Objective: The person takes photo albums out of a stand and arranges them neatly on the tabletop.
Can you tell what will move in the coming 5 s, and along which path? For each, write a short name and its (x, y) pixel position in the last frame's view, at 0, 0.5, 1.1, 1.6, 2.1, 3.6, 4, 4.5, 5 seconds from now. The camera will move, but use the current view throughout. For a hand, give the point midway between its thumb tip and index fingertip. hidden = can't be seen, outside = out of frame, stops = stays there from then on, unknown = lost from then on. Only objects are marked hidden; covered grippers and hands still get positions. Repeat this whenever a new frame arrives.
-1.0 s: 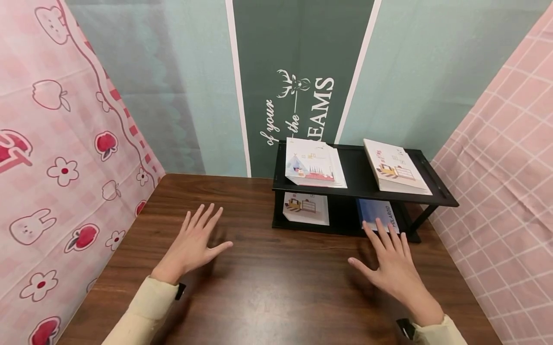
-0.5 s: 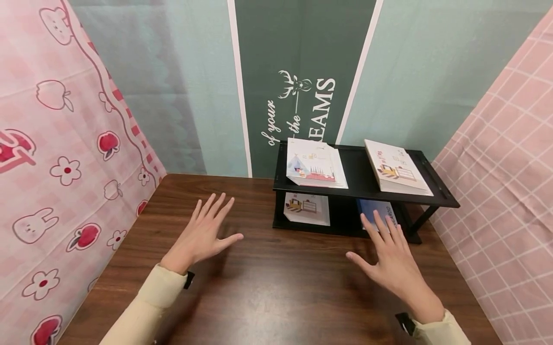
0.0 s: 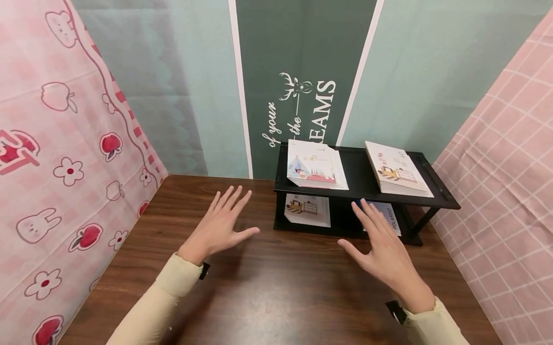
right hand: (354, 226) (347, 212) (344, 190) (342, 180) (342, 176) stops

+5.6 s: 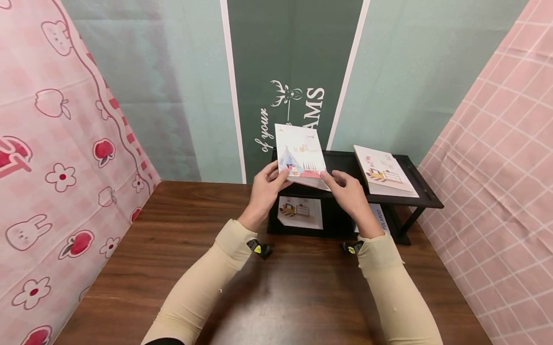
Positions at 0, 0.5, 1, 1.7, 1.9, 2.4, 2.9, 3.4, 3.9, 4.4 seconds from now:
stack of white photo albums with blue tent cover: (301, 154) (300, 157) (290, 163) (271, 169) (265, 171) (248, 175) (233, 180) (221, 186) (221, 193) (224, 196)
left hand: (292, 164) (287, 167) (273, 175) (252, 184) (246, 187) (229, 192) (214, 196) (203, 201) (204, 205) (208, 206)
right hand: (335, 173) (332, 173) (319, 179) (299, 185) (293, 187) (276, 191) (259, 195) (246, 202) (243, 209) (246, 213)

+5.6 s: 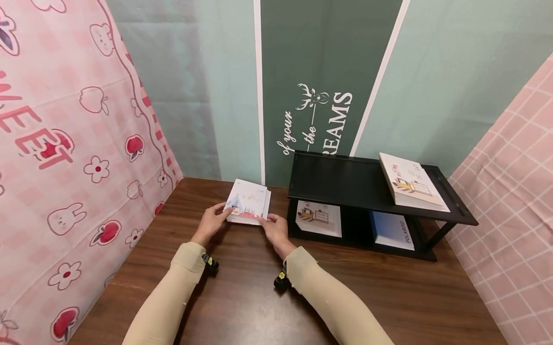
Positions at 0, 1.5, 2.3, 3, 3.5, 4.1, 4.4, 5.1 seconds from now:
left hand: (233, 206) (231, 211) (227, 207) (243, 204) (259, 205) (279, 198) (292, 196) (332, 197)
right hand: (266, 218) (267, 221) (267, 221) (272, 223) (285, 226) (304, 224) (318, 223) (364, 213)

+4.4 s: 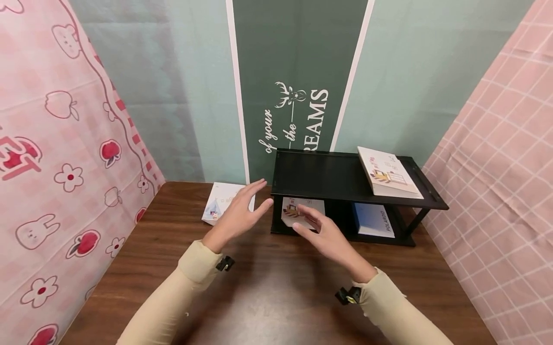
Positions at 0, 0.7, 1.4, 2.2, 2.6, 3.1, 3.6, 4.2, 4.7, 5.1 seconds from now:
stack of white photo albums with yellow armchair cover: (389, 173) (389, 173) (389, 173) (389, 173) (389, 172) (387, 172) (385, 171) (381, 169) (375, 168) (367, 166)
left hand: (275, 192) (313, 191) (340, 184) (373, 183) (380, 179) (381, 178) (379, 176) (375, 171) (369, 169) (363, 168)
right hand: (301, 217) (345, 205) (386, 191) (421, 183) (424, 181) (419, 183) (415, 183) (409, 181) (403, 181) (395, 180)

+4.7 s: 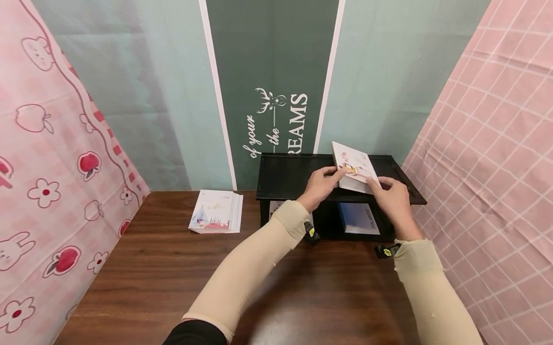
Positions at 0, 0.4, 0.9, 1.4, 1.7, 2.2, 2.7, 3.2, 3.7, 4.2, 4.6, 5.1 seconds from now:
stack of white photo albums with yellow armchair cover: (355, 168) (348, 166) (340, 165) (331, 166) (326, 166) (313, 173) (298, 182) (281, 191) (266, 202) (249, 212) (237, 218) (226, 226)
left hand: (349, 169) (343, 168) (335, 168) (322, 171) (313, 173) (296, 185) (280, 197) (263, 211) (247, 226) (228, 238) (217, 245) (206, 254)
right hand: (382, 179) (375, 178) (367, 178) (364, 179) (362, 181) (344, 190) (329, 201) (311, 211) (295, 224) (278, 233) (267, 241) (255, 250)

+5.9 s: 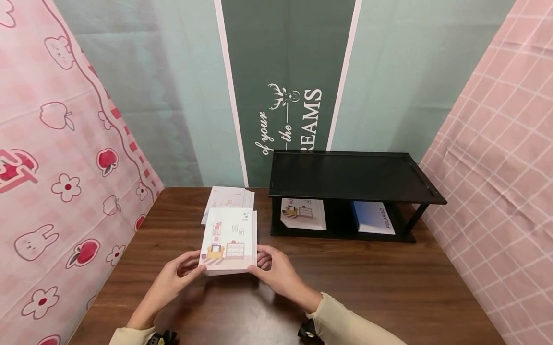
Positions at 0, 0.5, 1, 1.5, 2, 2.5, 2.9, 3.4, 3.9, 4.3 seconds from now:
stack of white photo albums with yellow armchair cover: (229, 240) (225, 248) (220, 254) stops
left hand: (209, 262) (203, 269) (200, 275) (196, 277) (195, 280) (192, 279) (195, 263) (224, 246) (257, 240) (271, 233)
right hand: (255, 262) (249, 270) (244, 280) (241, 285) (241, 287) (243, 289) (245, 282) (257, 269) (277, 256) (300, 247)

